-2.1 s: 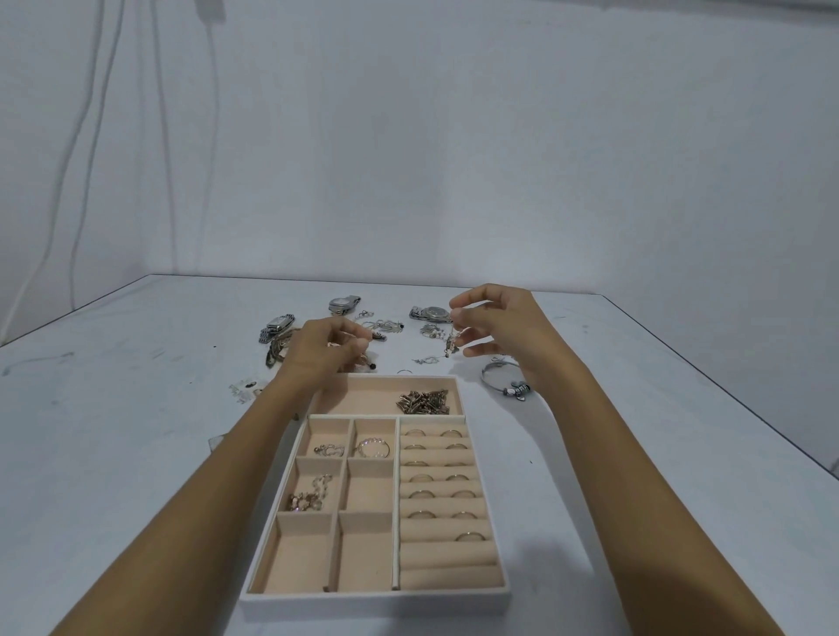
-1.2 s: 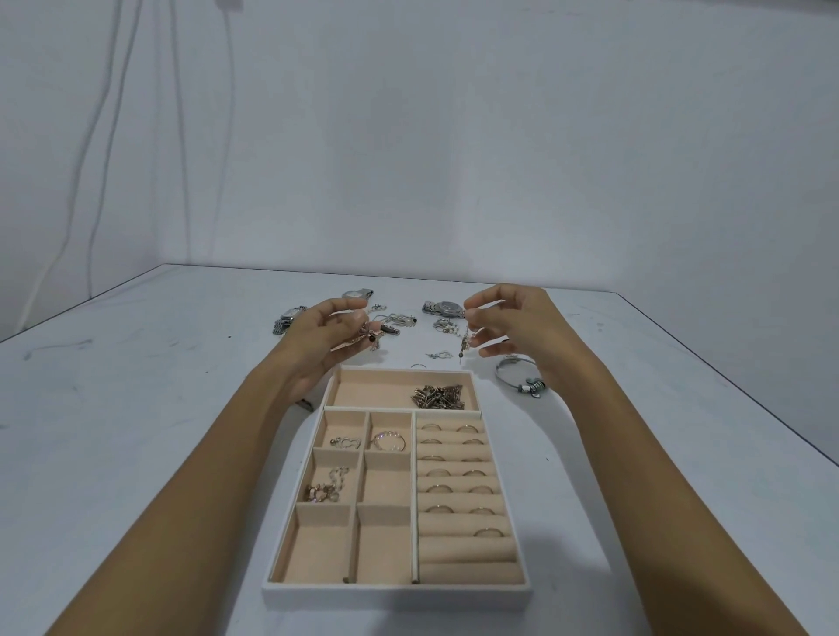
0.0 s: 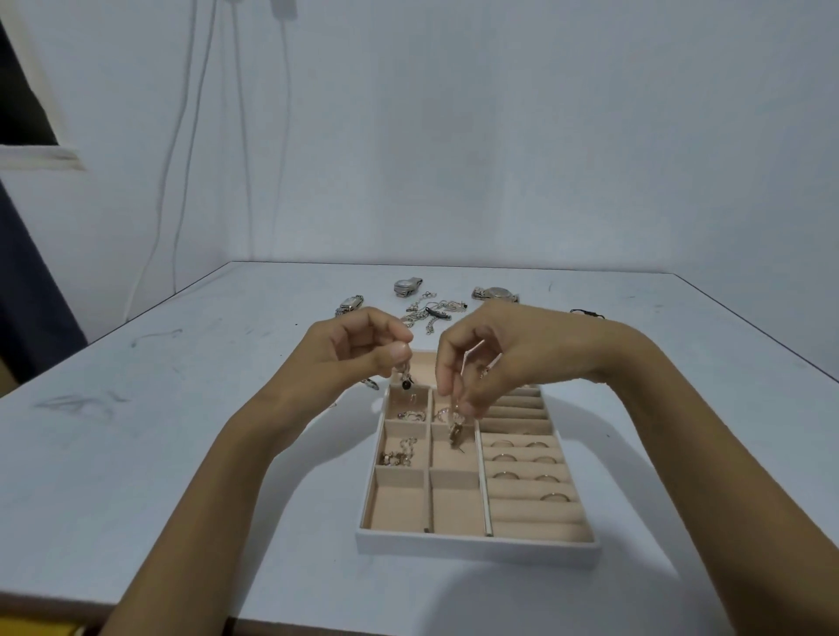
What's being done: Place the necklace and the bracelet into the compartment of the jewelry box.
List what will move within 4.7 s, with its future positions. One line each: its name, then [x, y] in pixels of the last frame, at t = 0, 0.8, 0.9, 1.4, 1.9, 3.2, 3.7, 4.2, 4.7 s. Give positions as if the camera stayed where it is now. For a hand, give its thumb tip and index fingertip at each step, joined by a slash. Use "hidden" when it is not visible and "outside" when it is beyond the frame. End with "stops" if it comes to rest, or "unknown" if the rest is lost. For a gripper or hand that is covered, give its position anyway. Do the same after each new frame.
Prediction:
black stone pendant necklace: [405, 380] [400, 385] [403, 396] [402, 482] [393, 513] stops
small silver charm chain: [456, 430] [458, 454] stops
small silver earring: [493, 337] [493, 337] [493, 337] [493, 337] [493, 337] [493, 337] [493, 337] [494, 337] [437, 314]
left hand: [409, 349]/[413, 341] [404, 354]/[407, 347] [407, 365]/[411, 355] [404, 453]/[425, 419] [399, 493]/[437, 444] [361, 371]/[380, 367] [423, 309]/[429, 314] [476, 323]/[477, 319] [438, 297]/[439, 301]
right hand: [465, 408]/[446, 394] [532, 343]/[511, 339] [555, 368]/[522, 354] [533, 377]/[511, 371] [533, 378]/[515, 374] [553, 338]/[573, 328] [577, 329]/[566, 327] [573, 336]/[561, 334] [550, 336]/[563, 337]

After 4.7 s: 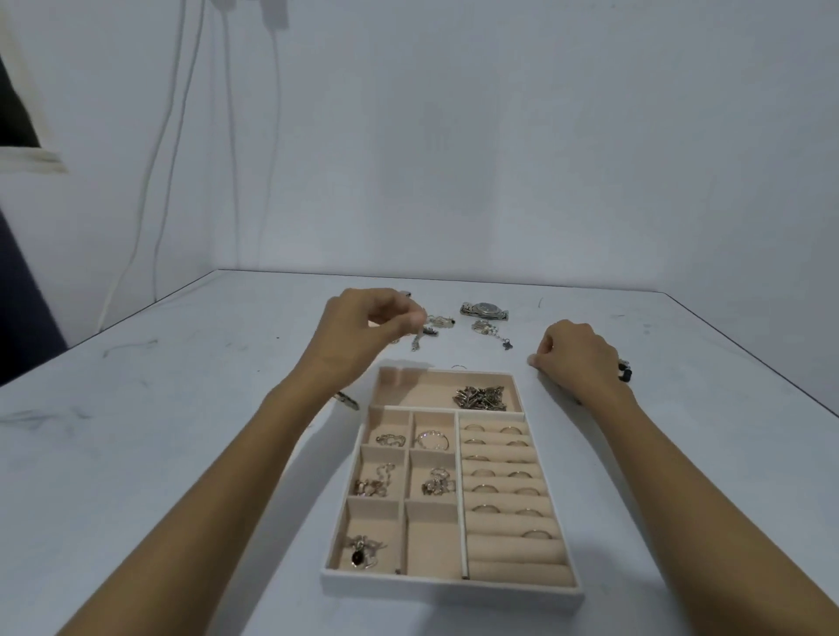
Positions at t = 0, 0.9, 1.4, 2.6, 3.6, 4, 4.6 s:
small silver earring: [419, 333] [379, 381] [389, 402] [396, 430] stops
thin silver hoop: hidden [526, 337] [458, 358] [431, 411] [419, 438] [421, 439] [429, 441]
left hand: [421, 315]/[423, 319] [374, 362]/[376, 359] [385, 386]/[386, 383] [398, 409]/[403, 397] [357, 405]/[361, 375] stops
right hand: [538, 355]/[551, 356] [538, 339]/[527, 330] [459, 363]/[460, 347] [448, 415]/[433, 393] [419, 441]/[411, 428] [413, 436]/[411, 435] [521, 341]/[526, 334]

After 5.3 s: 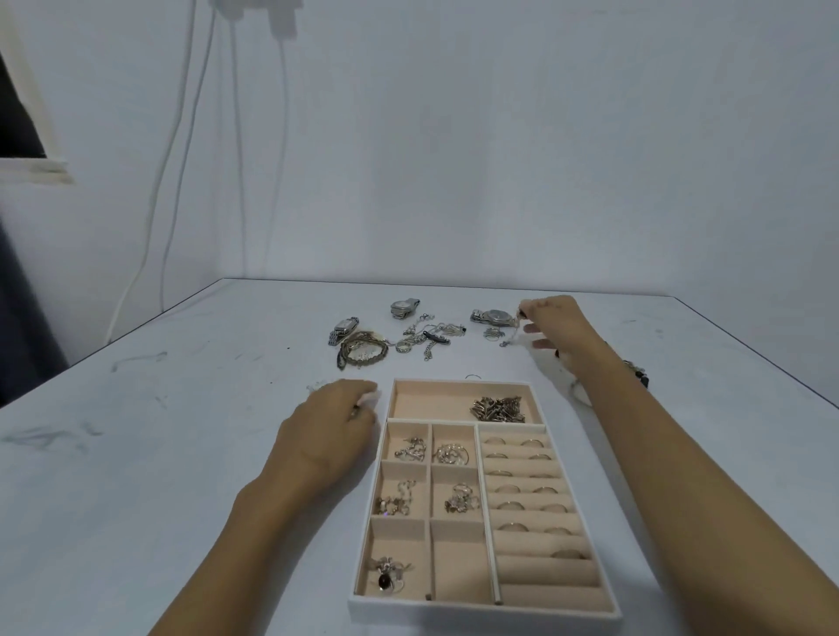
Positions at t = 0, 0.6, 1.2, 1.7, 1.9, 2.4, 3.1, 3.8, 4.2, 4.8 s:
pearl bracelet with black clover: [514, 329] [559, 260] [546, 264] [526, 252] [514, 261] [495, 377] [450, 501] [455, 564] stops
thin metal ring: [473, 378] [467, 376] [461, 374] hidden hidden hidden [371, 360] [383, 369] [430, 413] [521, 532]
left hand: [369, 394]/[377, 390] [472, 371]/[478, 369] [461, 371]/[455, 369] [369, 386]/[366, 393] [365, 409]/[364, 416] [360, 399]/[361, 405] [356, 359]/[358, 362] [376, 373]/[379, 373] [431, 415]/[436, 405] [555, 546]/[541, 524]
right hand: [522, 308]/[518, 316] [554, 220]/[553, 224] [541, 212]/[540, 219] [510, 189]/[501, 191] [500, 215]/[488, 214] [476, 305]/[451, 301] [422, 445]/[400, 439] [447, 547]/[431, 527] [578, 443]/[564, 430] [577, 463]/[560, 422]

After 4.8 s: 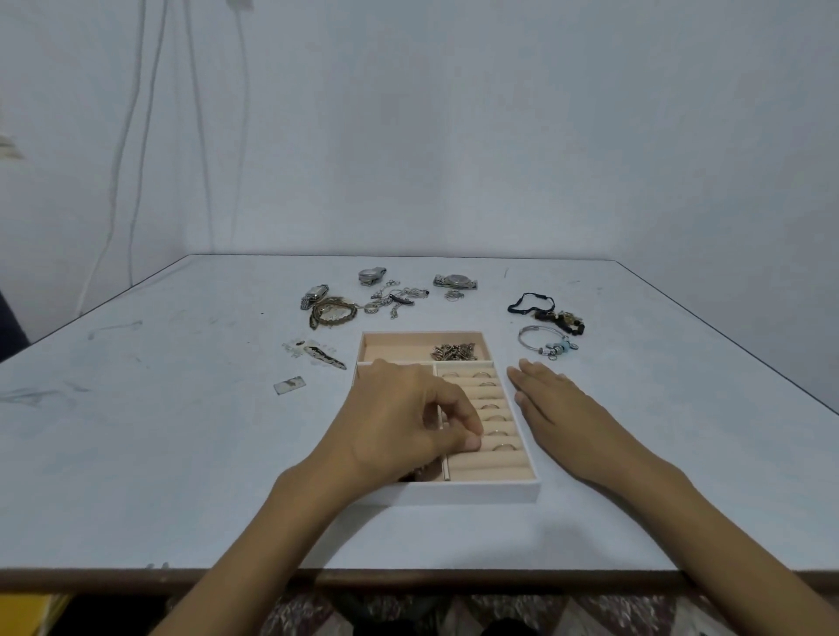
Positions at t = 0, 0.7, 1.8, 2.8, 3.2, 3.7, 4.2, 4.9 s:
chain bracelet with black bar: [400, 300] [400, 300] [400, 300] [391, 301] [388, 301] [375, 282] [387, 285] [376, 255]
left hand: [492, 437]/[482, 424] [475, 432]/[491, 424] [423, 350]/[427, 350] [384, 310]/[393, 305] [377, 287]/[389, 293] [361, 227]/[379, 222] [365, 225]/[381, 219] [372, 257]/[393, 265]
right hand: [519, 389]/[508, 360] [520, 391]/[506, 361] [519, 390]/[506, 359] [471, 300]/[462, 306] [458, 316]/[457, 319] [456, 305]/[453, 308] [392, 306]/[395, 307] [385, 236]/[384, 234]

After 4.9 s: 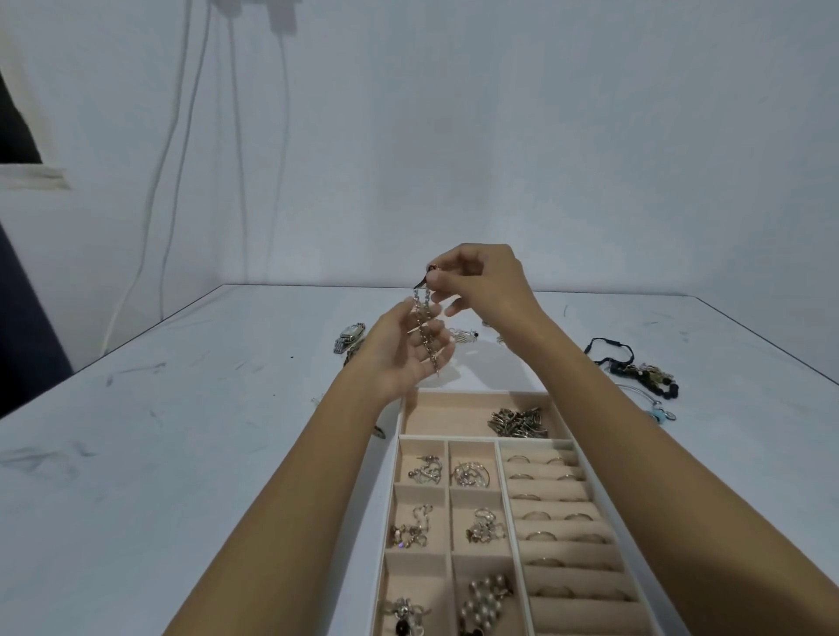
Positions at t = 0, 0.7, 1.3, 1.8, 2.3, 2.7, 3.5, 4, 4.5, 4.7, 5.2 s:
chain bracelet with black bar: [423, 299] [402, 324] [413, 325] [416, 300] [442, 370] [439, 439] [425, 385] [426, 369] stops
silver leaf earring: hidden [506, 335] [518, 331] [519, 331] [501, 390] [504, 397] [503, 405] [475, 437] [476, 460] [471, 465] [469, 469]
left hand: [418, 299]/[443, 310] [395, 301]/[414, 305] [409, 318]/[428, 304] [427, 279]/[444, 284] [446, 331]/[467, 339] [440, 406]/[458, 404] [419, 359]/[440, 352] [422, 345]/[438, 337] [424, 352]/[441, 343] stops
right hand: [435, 277]/[433, 274] [516, 330]/[505, 325] [534, 327]/[526, 332] [524, 326]/[520, 319] [509, 388]/[498, 377] [510, 387]/[500, 374] [507, 393]/[498, 384] [477, 431]/[478, 416] [470, 448]/[472, 434] [466, 455]/[465, 443] [471, 439]/[467, 428]

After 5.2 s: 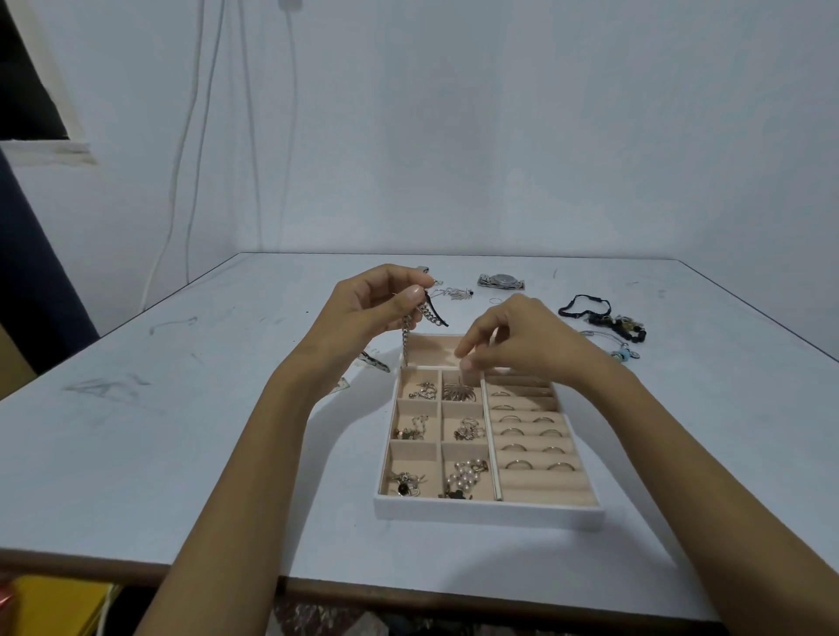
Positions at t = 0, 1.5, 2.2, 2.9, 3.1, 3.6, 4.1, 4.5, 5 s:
chain bracelet with black bar: [425, 311] [423, 384] stops
thin necklace with ring pendant: [414, 305] [414, 305] [414, 305] [414, 305] [414, 305] [428, 294] [418, 303] [403, 306] [397, 270]
silver leaf earring: [460, 292] [460, 292] [460, 292] [460, 292] [460, 292] [460, 292] [462, 294] [466, 294] [498, 261]
left hand: [419, 292]/[433, 286] [428, 372]/[435, 364] [428, 381]/[435, 369] [393, 310]/[404, 307] [403, 302]/[413, 294] [419, 293]/[421, 296] [401, 303]/[397, 303] [400, 262]/[399, 270] [384, 144]/[386, 149]
right hand: [460, 366]/[457, 357] [526, 341]/[521, 344] [525, 345]/[521, 350] [540, 333]/[529, 334] [539, 333]/[528, 334] [480, 287]/[478, 284] [477, 288]/[470, 288] [480, 285]/[472, 288] [497, 256]/[495, 257]

